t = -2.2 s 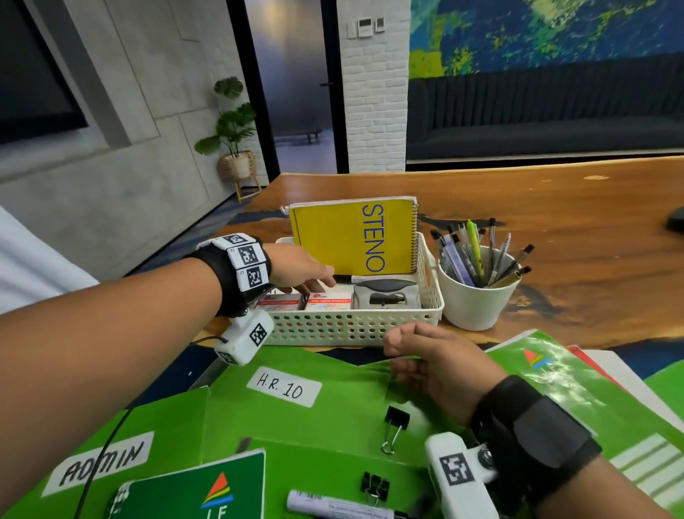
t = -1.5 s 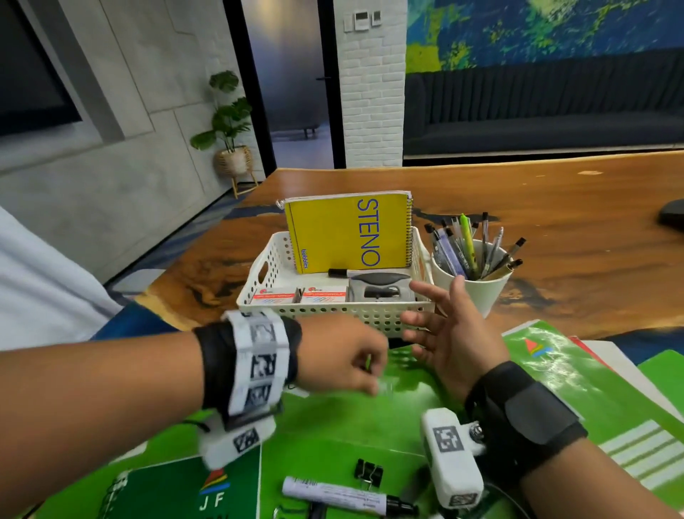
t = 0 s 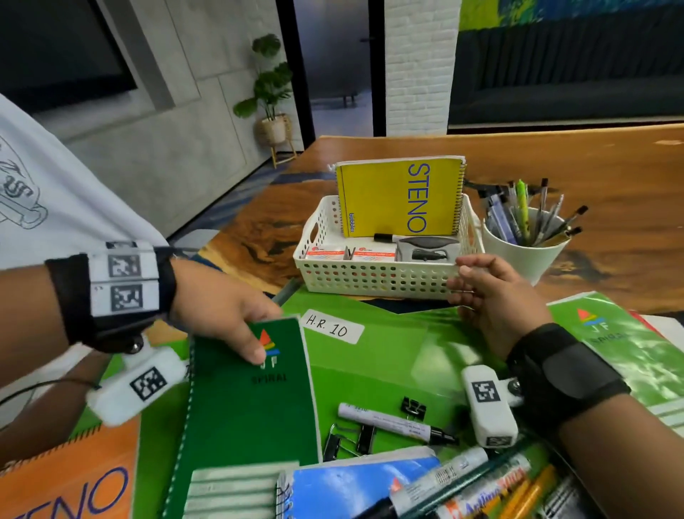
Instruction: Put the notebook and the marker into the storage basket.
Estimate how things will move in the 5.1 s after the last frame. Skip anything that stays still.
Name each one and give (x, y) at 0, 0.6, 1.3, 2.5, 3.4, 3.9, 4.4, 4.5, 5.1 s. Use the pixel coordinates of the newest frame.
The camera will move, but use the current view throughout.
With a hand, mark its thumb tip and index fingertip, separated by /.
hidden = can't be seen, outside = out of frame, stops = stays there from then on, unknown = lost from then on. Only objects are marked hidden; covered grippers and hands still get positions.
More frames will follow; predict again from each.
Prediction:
small black binder clip: (414, 408) (414, 408) (414, 408) (414, 408) (414, 408) (414, 408) (414, 408) (424, 377) hidden
black binder clip: (364, 439) (364, 439) (364, 439) (364, 439) (370, 444) (350, 212) hidden hidden hidden
dark green spiral notebook: (248, 423) (370, 201) (396, 182) (399, 214) stops
white marker with black cap and yellow label: (397, 425) (397, 425) (397, 425) (396, 366) hidden hidden hidden hidden hidden
left hand: (262, 371)/(281, 359) (314, 200)/(332, 178) (370, 161)/(367, 157) (363, 370)/(369, 360) (363, 469)/(388, 435) (363, 221)/(357, 211) (426, 398)/(446, 376) (418, 401)/(434, 392) (369, 220)/(370, 207)
right hand: (460, 270)/(457, 262) (412, 258)/(431, 219) (448, 268)/(445, 259) (457, 272)/(451, 268) stops

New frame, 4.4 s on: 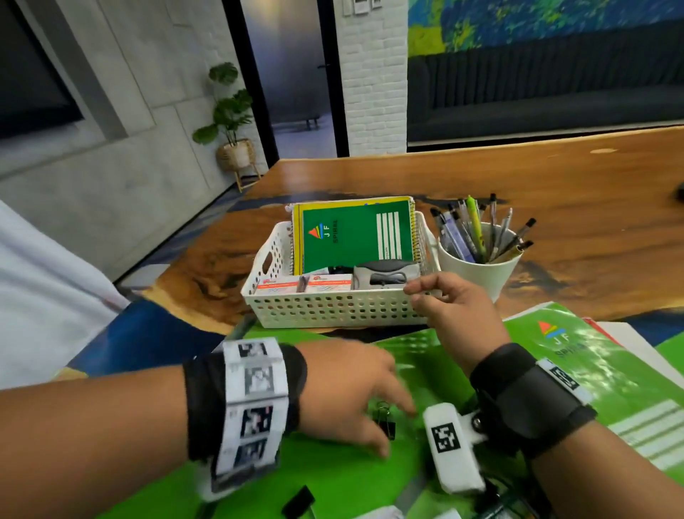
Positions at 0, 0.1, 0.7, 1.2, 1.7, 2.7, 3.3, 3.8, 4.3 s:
black binder clip: (298, 502) (298, 502) (298, 502) (298, 473) hidden hidden hidden hidden hidden
white marker with black cap and barcode: outside outside outside outside outside (257, 317) (236, 328) (220, 322) (239, 319)
Artline marker with black cap: outside outside outside outside outside outside (392, 518) (319, 228) (338, 266)
left hand: (391, 446)/(412, 415) (383, 449)/(401, 434) (319, 248)/(320, 234) (294, 498)/(314, 473) (352, 312)/(348, 295) (257, 318)/(267, 321) (248, 326)/(259, 328) (240, 335)/(252, 335) (249, 339)/(264, 324)
right hand: (413, 298)/(409, 294) (413, 298)/(409, 294) (412, 297)/(408, 295) (414, 297)/(408, 293) (413, 297)/(407, 293) (371, 326)/(377, 316) outside/(404, 504) (322, 228)/(337, 232) (304, 232)/(279, 222)

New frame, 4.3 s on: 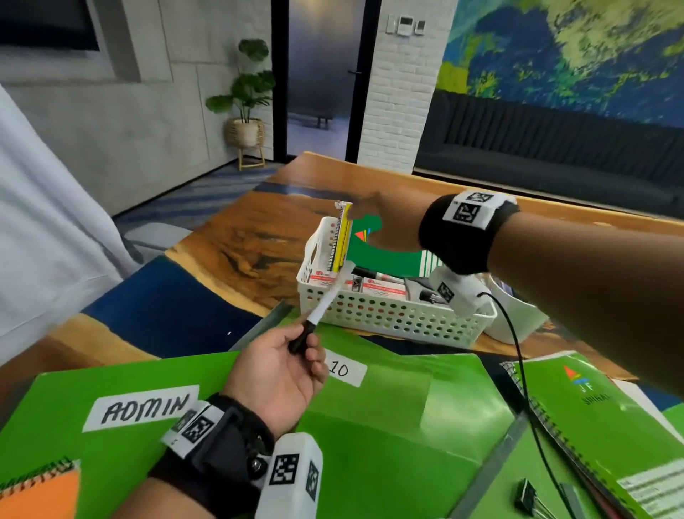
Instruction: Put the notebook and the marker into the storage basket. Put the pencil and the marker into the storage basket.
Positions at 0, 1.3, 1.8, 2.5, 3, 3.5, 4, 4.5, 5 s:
black marker: outside outside outside outside (364, 479) outside (308, 435) (264, 362) (269, 357)
yellow pencil: hidden hidden hidden outside outside outside (411, 488) (294, 307) (296, 300)
pair of yellow pencils: hidden hidden outside outside outside outside (473, 444) (443, 269) (371, 243)
left hand: (304, 328)/(317, 316) (347, 310)/(365, 315) (410, 380)/(404, 373) outside outside outside (362, 507)/(336, 511) (277, 327)/(290, 327) (282, 326)/(295, 324)
right hand: (374, 235)/(347, 219) (446, 517)/(423, 500) outside outside outside outside (501, 502)/(500, 482) (469, 285)/(471, 285) (389, 247)/(390, 251)

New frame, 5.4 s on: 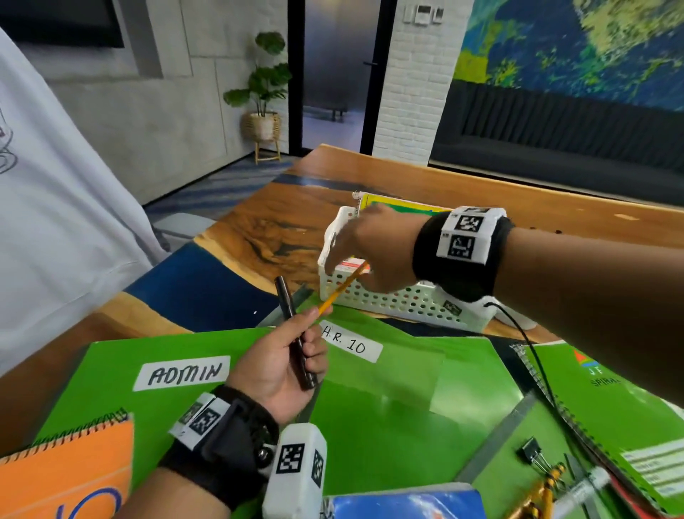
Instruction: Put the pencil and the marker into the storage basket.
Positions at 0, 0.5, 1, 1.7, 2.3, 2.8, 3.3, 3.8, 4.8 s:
black marker: (295, 333) (292, 335) (288, 301) (405, 235) (383, 259) stops
yellow pencil: (340, 290) (387, 218) (395, 262) hidden hidden hidden hidden hidden hidden
pair of yellow pencils: (386, 245) (386, 261) (386, 261) (386, 261) hidden hidden hidden hidden hidden
bunch of yellow pencils: (543, 495) (543, 495) (543, 495) (543, 495) (543, 495) (519, 482) (373, 244) (394, 189) (407, 243)
left hand: (316, 310)/(330, 309) (285, 309)/(308, 307) (288, 300)/(300, 296) (373, 232)/(406, 228) outside/(475, 506) outside/(468, 508) (357, 247)/(348, 252) (381, 192)/(380, 200) (404, 243)/(403, 232)
right hand: (359, 273)/(330, 270) (405, 221)/(404, 228) (445, 249)/(432, 246) (441, 277)/(434, 259) stops

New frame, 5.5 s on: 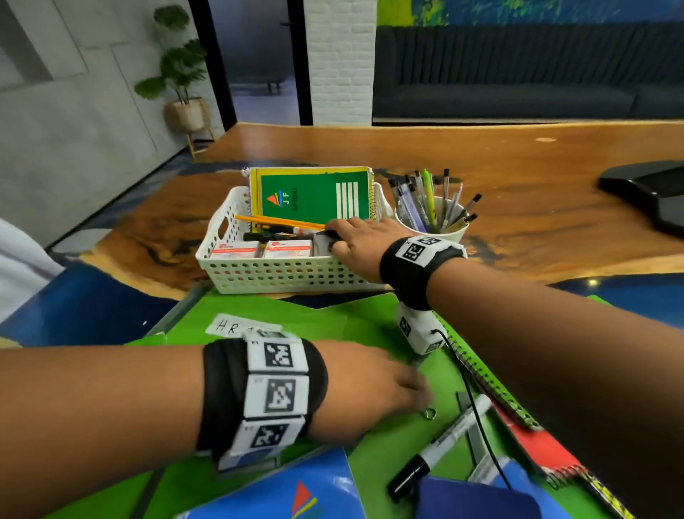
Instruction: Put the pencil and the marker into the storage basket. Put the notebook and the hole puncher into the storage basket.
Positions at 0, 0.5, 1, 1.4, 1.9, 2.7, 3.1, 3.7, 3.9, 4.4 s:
large black binder clip: (423, 405) (264, 225) (221, 207) (222, 209) hidden hidden hidden hidden hidden hidden
blue spiral notebook: (283, 495) (283, 495) (283, 495) (283, 495) (283, 495) outside (228, 457) (160, 190) (125, 109) (265, 118)
left hand: (372, 408)/(433, 398) (270, 240)/(276, 234) (231, 224)/(230, 214) (234, 222)/(232, 215) (216, 232)/(206, 229) (266, 510)/(261, 464) (206, 382)/(220, 351) (78, 161)/(96, 147) (59, 125)/(53, 96) (201, 125)/(204, 109)
right hand: (332, 240)/(330, 225) (332, 238)/(328, 222) (334, 239)/(328, 223) (333, 238)/(327, 222) (334, 238)/(327, 222) (334, 239)/(327, 224) (334, 239)/(328, 223) (324, 186)/(323, 161) (322, 191)/(320, 159) (321, 186)/(308, 161)

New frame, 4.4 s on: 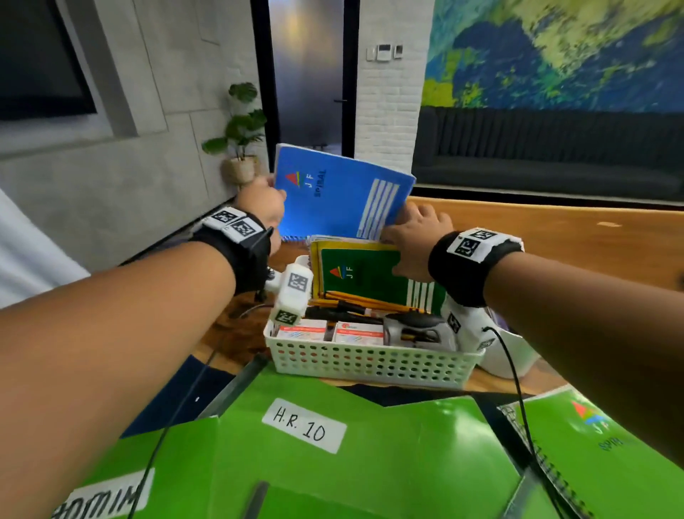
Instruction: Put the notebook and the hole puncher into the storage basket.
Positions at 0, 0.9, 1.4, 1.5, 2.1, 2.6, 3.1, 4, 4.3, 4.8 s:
blue spiral notebook: (342, 195) (374, 223) (392, 239) stops
dark blue hole puncher: outside outside outside outside outside (396, 514) (427, 308) (443, 336) stops
white marker with black cap: outside outside outside outside outside outside outside outside (415, 347) (389, 327)
left hand: (282, 199)/(286, 183) (337, 208)/(326, 246) (342, 364)/(338, 366) (386, 471)/(363, 454) outside (376, 483)/(370, 440) (420, 324)/(410, 295) outside (369, 353)/(365, 358) (351, 313)/(352, 310)
right hand: (394, 267)/(381, 240) (402, 270)/(383, 241) (391, 322)/(383, 293) (410, 411)/(402, 375) outside outside/(437, 499) (499, 427)/(508, 429) (600, 402)/(593, 400) (543, 396)/(533, 388) (514, 434)/(480, 407)

